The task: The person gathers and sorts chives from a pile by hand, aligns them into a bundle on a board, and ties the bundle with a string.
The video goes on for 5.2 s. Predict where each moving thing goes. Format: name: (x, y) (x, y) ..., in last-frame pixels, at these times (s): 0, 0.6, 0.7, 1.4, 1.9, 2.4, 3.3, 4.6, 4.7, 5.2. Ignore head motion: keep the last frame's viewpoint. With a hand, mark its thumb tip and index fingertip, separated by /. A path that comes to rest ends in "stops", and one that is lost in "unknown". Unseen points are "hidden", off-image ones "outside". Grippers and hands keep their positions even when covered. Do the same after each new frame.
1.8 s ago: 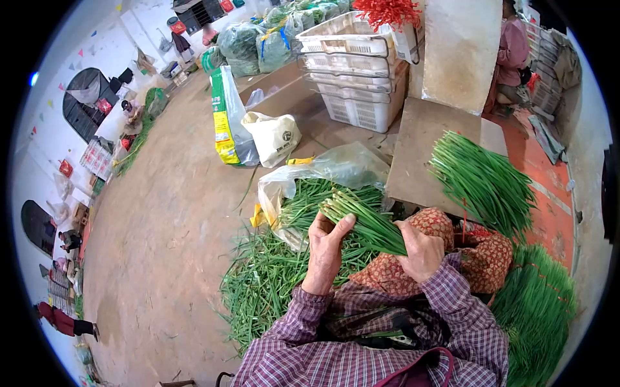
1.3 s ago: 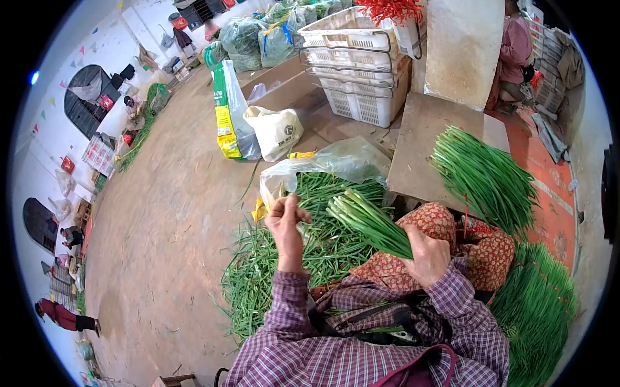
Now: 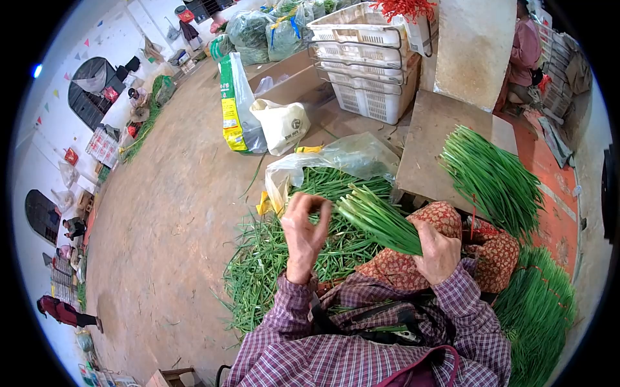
small handful of green chives: (387, 225) (390, 229) (391, 227) (417, 237) (421, 243) (419, 242) (524, 167) hidden hidden hidden
left hand: (325, 203)/(322, 203) (344, 216)/(345, 207) (313, 205)/(312, 199) (356, 220)/(353, 199) (377, 252)/(381, 214) (373, 236)/(378, 250) (418, 195)/(416, 184) (471, 179)/(487, 146) (472, 178)/(487, 147) (460, 183)/(492, 151)
right hand: (411, 244)/(417, 221) (412, 249)/(415, 225) (414, 249)/(417, 224) (423, 258)/(411, 266) (432, 258)/(404, 270) (429, 260)/(407, 270) (525, 192)/(535, 169) (502, 175)/(508, 148) (490, 185)/(500, 145) (482, 188)/(490, 155)

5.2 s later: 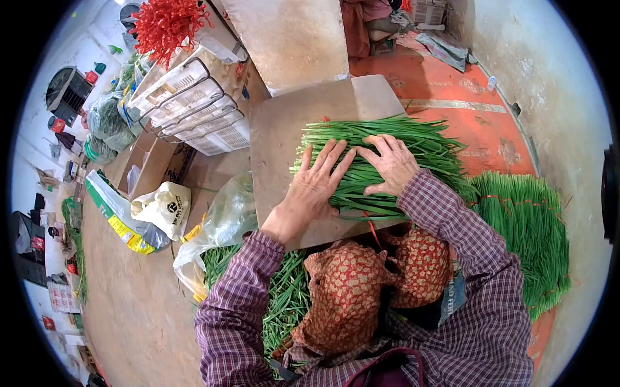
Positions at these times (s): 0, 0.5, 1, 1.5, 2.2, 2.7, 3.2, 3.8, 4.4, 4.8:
large bundle of green chives: (373, 167) (379, 163) (380, 167) (385, 163) (387, 165) (386, 165) (384, 164) (382, 163) (381, 163) (391, 162)
left hand: (333, 209)/(353, 151) (338, 198)/(351, 145) (339, 197)/(349, 146) (337, 198)/(349, 147) (335, 204)/(363, 167) stops
right hand: (369, 191)/(359, 148) (373, 221)/(375, 211) (434, 229)/(442, 220) (420, 214)/(422, 208) (434, 193)/(430, 189) (422, 167)/(427, 161) (413, 161)/(418, 159) (403, 166)/(405, 164) (392, 165)/(396, 162) (391, 248)/(379, 236)

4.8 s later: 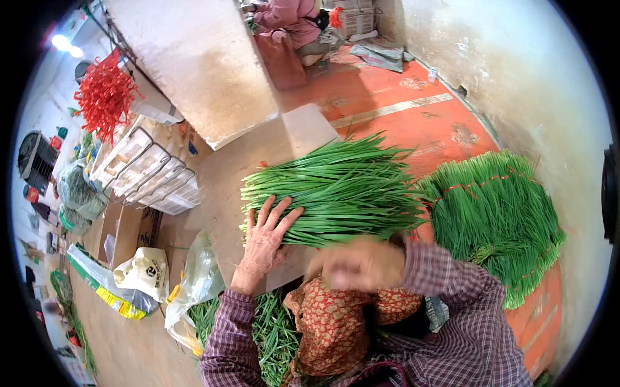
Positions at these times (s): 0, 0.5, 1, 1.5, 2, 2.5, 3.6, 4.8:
right hand: (331, 284)/(318, 274) (379, 167)/(378, 159) (399, 147)/(394, 147) (375, 183)/(380, 177) (390, 188)/(392, 187) (401, 174)/(398, 175) (410, 199)/(403, 200) (368, 202)/(378, 196)

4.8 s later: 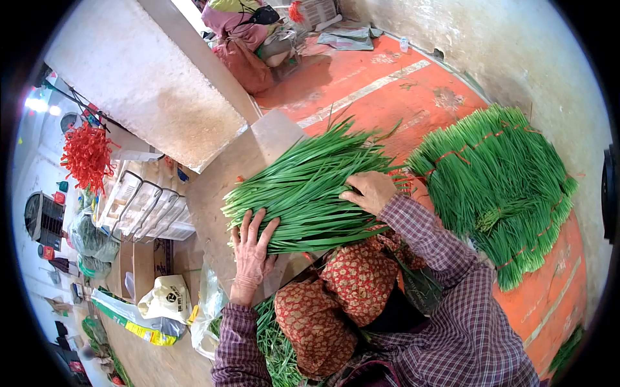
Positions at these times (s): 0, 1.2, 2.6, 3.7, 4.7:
large bundle of green chives: (308, 193) (296, 201) (287, 205) (281, 196) (292, 193)
red tying string: (309, 257) (309, 257) (307, 265) (257, 207) (263, 215)
left hand: (273, 251)/(277, 218) (272, 253)/(273, 219) (278, 256)/(268, 213) (261, 237)/(242, 198) (252, 194)/(251, 195)
right hand: (343, 196)/(354, 187) (311, 229)/(314, 223) (314, 255)/(301, 254) (245, 185)/(249, 183) (257, 184)/(258, 180)

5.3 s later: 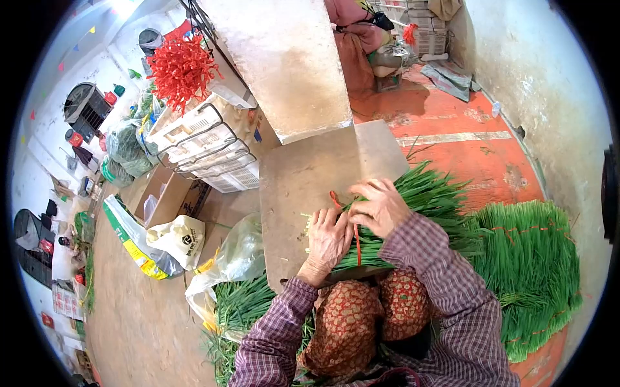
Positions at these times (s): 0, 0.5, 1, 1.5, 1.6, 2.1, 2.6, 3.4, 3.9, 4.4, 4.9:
large bundle of green chives: (387, 224) (384, 228) (390, 225) (397, 237) (396, 240) (396, 243) (395, 244) (395, 245) (396, 240) (401, 237) (401, 231)
red tying string: (357, 242) (356, 245) (350, 246) (369, 257) (371, 255) (370, 252) (370, 252) (369, 259) (370, 262) (371, 253) (379, 213)
left hand: (348, 222)/(345, 215) (336, 186)/(321, 186) (354, 201)/(341, 197) (363, 222)/(359, 221) (365, 224)/(361, 222) (361, 221)/(361, 217) (362, 220)/(359, 219) (372, 244)/(366, 228) (373, 251)/(366, 233) (376, 232)/(376, 219) (378, 220)/(375, 216)
right hand: (357, 215)/(354, 206) (349, 225)/(349, 219) (349, 224)/(350, 220) (375, 242)/(381, 240) (378, 240)/(386, 236) (372, 231)/(375, 227) (369, 236)/(375, 230) (372, 235)/(382, 228) (373, 233)/(382, 227) (383, 217)/(388, 215) (387, 191)/(389, 190)

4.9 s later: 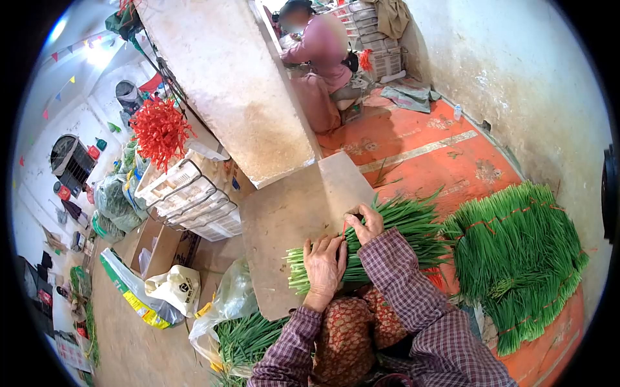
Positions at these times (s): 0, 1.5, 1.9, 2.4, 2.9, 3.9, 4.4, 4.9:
large bundle of green chives: (366, 247) (242, 246) (283, 183) (314, 194) (301, 194) (327, 215) (331, 221) (338, 235)
red tying string: (344, 235) (284, 295) (301, 253) hidden hidden (310, 237) (321, 244) (321, 239)
left hand: (342, 241)/(340, 238) (229, 246)/(243, 229) (285, 230)/(254, 174) (320, 261)/(284, 205) (314, 259)/(291, 215) (301, 206)/(300, 194) (309, 277)/(287, 228) (308, 269)/(308, 241)
right hand: (347, 215)/(350, 213) (292, 259)/(289, 266) (305, 193)/(296, 200) (315, 193)/(305, 199) (320, 208)/(312, 214) (332, 225)/(325, 227) (295, 217)/(297, 220) (298, 210)/(297, 214)

